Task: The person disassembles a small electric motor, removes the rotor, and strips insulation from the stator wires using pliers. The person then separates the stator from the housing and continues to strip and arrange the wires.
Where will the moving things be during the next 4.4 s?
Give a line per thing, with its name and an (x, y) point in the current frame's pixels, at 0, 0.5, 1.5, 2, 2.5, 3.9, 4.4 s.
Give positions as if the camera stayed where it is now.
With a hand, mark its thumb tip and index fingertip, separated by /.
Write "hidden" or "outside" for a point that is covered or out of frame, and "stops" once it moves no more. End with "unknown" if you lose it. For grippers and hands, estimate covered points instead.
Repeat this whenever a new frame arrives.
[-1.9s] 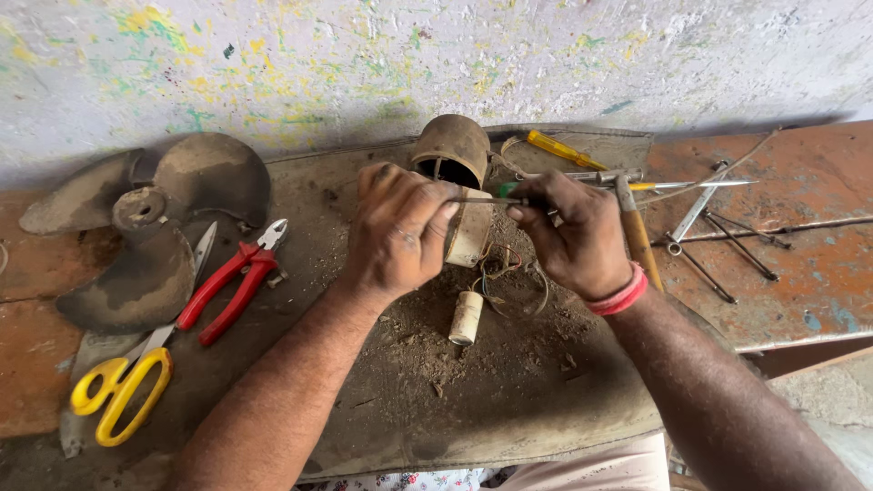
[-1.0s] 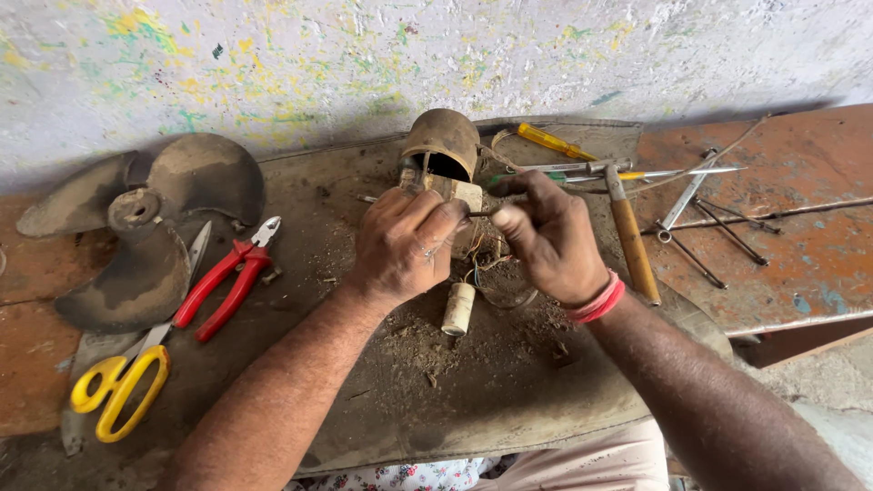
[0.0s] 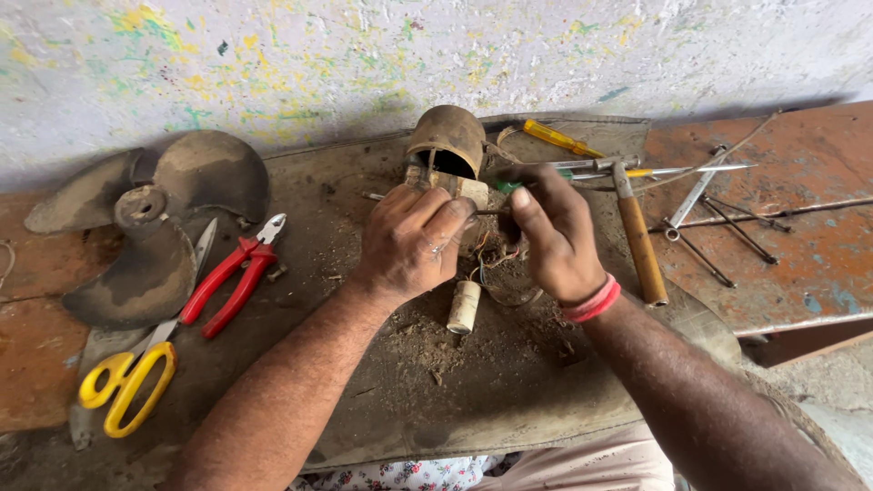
right hand: (516, 194)/(500, 181) (510, 199)/(505, 189) (504, 199)/(495, 191) (537, 239)/(534, 239) (512, 246)/(512, 235) (513, 217)/(528, 211) (511, 218)/(518, 207)

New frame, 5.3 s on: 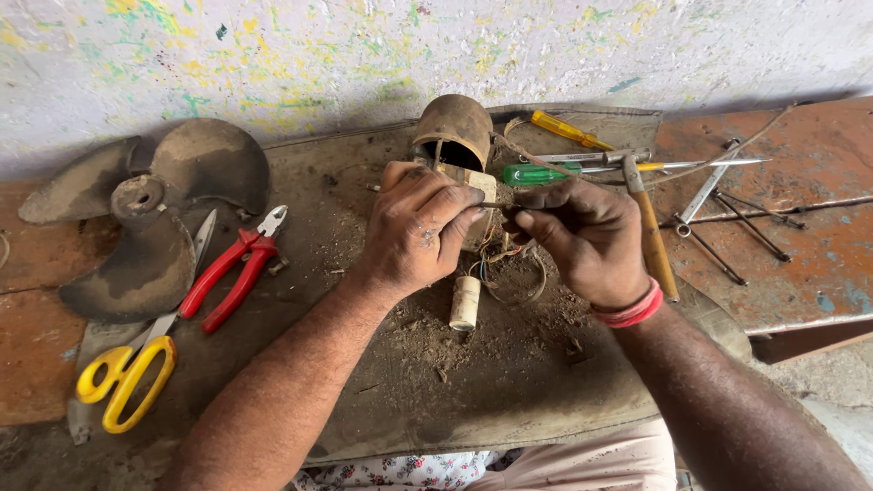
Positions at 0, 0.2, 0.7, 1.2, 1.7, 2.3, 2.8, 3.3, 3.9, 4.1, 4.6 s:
long motor bolt with metal clip: (492, 206) (492, 206) (492, 206) (491, 207) (496, 212) (490, 217) (473, 186) (471, 186) (477, 179) (480, 179) (485, 183)
left hand: (481, 213)/(476, 204) (482, 213)/(478, 204) (481, 213)/(478, 204) (479, 214)/(475, 206) (483, 223)/(480, 211) (478, 220)/(465, 228) (459, 197)/(448, 189) (462, 198)/(450, 188) (467, 199)/(456, 186) (470, 199)/(458, 187) (470, 201)/(462, 190)
right hand: (524, 219)/(528, 211) (521, 218)/(532, 215) (519, 220)/(538, 196) (516, 220)/(524, 197) (508, 220)/(514, 203) (522, 197)/(518, 246) (538, 206)/(555, 201) (535, 205)/(536, 180) (509, 201)/(526, 177) (509, 199)/(522, 180) (505, 203)/(518, 184)

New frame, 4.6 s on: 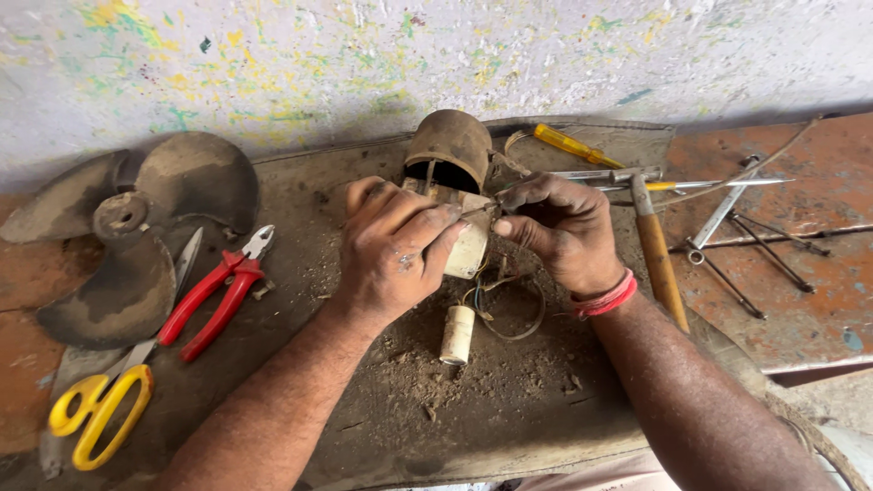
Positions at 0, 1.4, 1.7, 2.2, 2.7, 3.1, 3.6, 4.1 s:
left hand: (462, 228)/(453, 217) (462, 229)/(455, 220) (459, 228)/(451, 222) (464, 225)/(457, 216) (450, 214)/(443, 208) stops
right hand: (499, 230)/(513, 211) (507, 238)/(514, 217) (502, 242)/(511, 221) (520, 220)/(521, 213) (523, 215)/(512, 188) (519, 224)/(510, 196) (540, 201)/(519, 181) (534, 208)/(522, 188)

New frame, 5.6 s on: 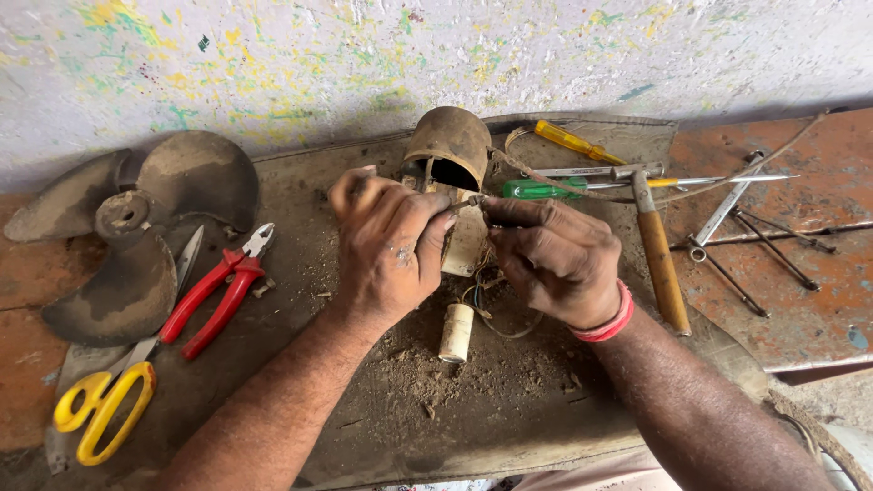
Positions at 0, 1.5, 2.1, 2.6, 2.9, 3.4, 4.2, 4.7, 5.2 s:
right hand: (498, 244)/(504, 242) (586, 235)/(595, 230) (492, 211)/(516, 203) (491, 215)/(507, 206) (493, 220)/(495, 211) (487, 209)/(498, 208) (498, 206)/(507, 212) (491, 211)/(503, 216) (482, 210)/(495, 213)

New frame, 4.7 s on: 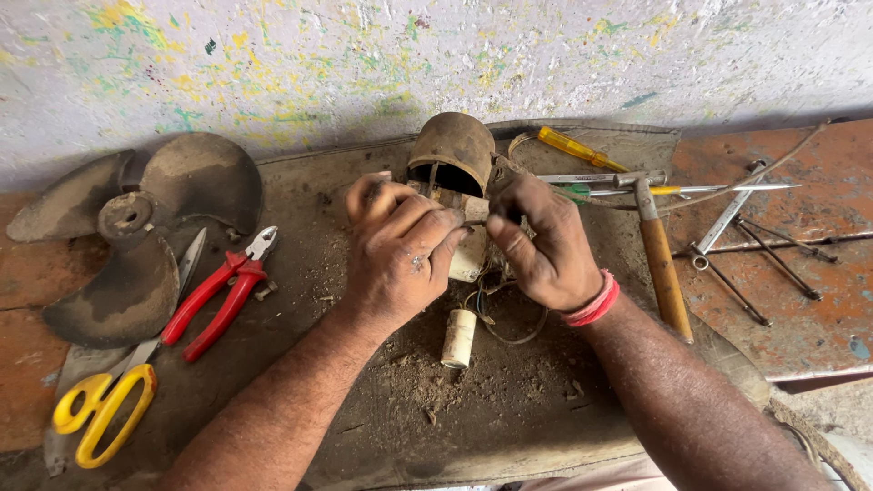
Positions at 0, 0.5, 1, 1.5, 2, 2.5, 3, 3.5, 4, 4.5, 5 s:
cream motor housing with stator: (465, 239) (465, 240) (453, 237) (454, 240) (460, 236) (454, 237) (466, 241) (480, 242) (491, 248) (484, 254) (485, 254)
motor end cover with rotor: hidden hidden (402, 220) (412, 232) (414, 225) (406, 225) (417, 230) (428, 232) (437, 237) stops
long motor bolt with metal clip: (473, 224) (474, 224) (665, 152) (739, 252) stops
wooden-handled hammer: (657, 252) (657, 252) (657, 252) (657, 252) (657, 252) (657, 252) (656, 260) (573, 332) (529, 339) (512, 354) (514, 344)
left hand: (465, 233)/(457, 226) (466, 233)/(455, 226) (436, 209)/(408, 155) (423, 197)/(412, 160) (402, 220)/(391, 180) (397, 265)/(404, 184) (421, 274)/(417, 185) (438, 271)/(429, 188) (458, 283)/(438, 187) stops
right hand: (498, 222)/(510, 227) (489, 220)/(501, 224) (735, 174)/(735, 164) (765, 233)/(782, 233) (481, 275)/(500, 223) (506, 274)/(523, 225) (649, 263)/(671, 216) (585, 316)/(581, 255) (561, 309)/(545, 256) (541, 326)/(519, 272) (536, 323)/(516, 269)

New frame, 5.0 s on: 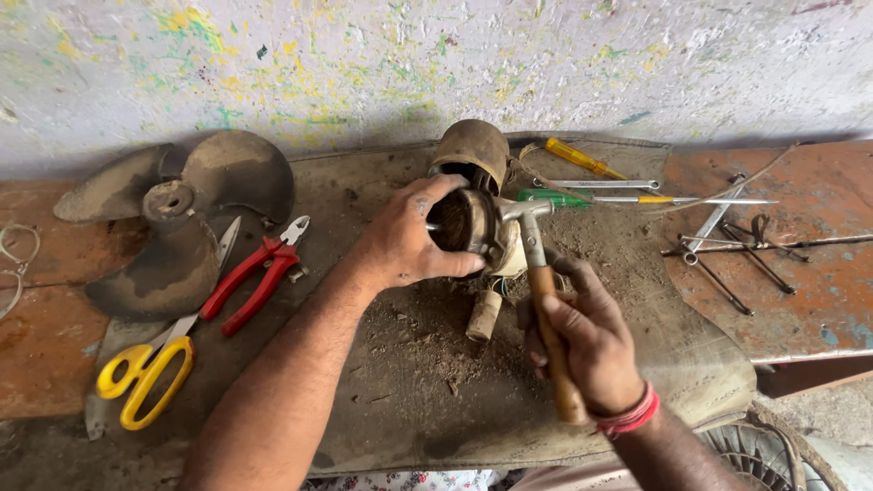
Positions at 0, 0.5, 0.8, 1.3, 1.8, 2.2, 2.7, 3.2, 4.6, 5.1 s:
cream motor housing with stator: (507, 239) (511, 239) (509, 239) (508, 237) (506, 235) (503, 235) (491, 233) stops
motor end cover with rotor: (461, 225) (465, 222) (460, 224) (460, 223) (456, 225) (450, 226) (445, 226) (444, 227) (374, 168) (451, 155)
wooden-handled hammer: (547, 303) (546, 299) (545, 299) (542, 300) (575, 287) (616, 261) (628, 274) stops
left hand: (480, 266)/(461, 184) (482, 262)/(464, 184) (479, 267)/(465, 186) (473, 265)/(463, 187) (470, 267)/(459, 182) (463, 263)/(453, 180) (458, 271)/(448, 182) (448, 272)/(443, 184) (362, 197)/(355, 135) (417, 176)/(444, 114)
right hand: (556, 297)/(537, 252) (557, 293)/(541, 249) (555, 298)/(542, 254) (549, 302)/(542, 254) (578, 288)/(584, 243) (583, 269)/(595, 218) (479, 290)/(478, 184) (482, 287)/(485, 186) (481, 300)/(484, 194) (528, 240)/(554, 155)

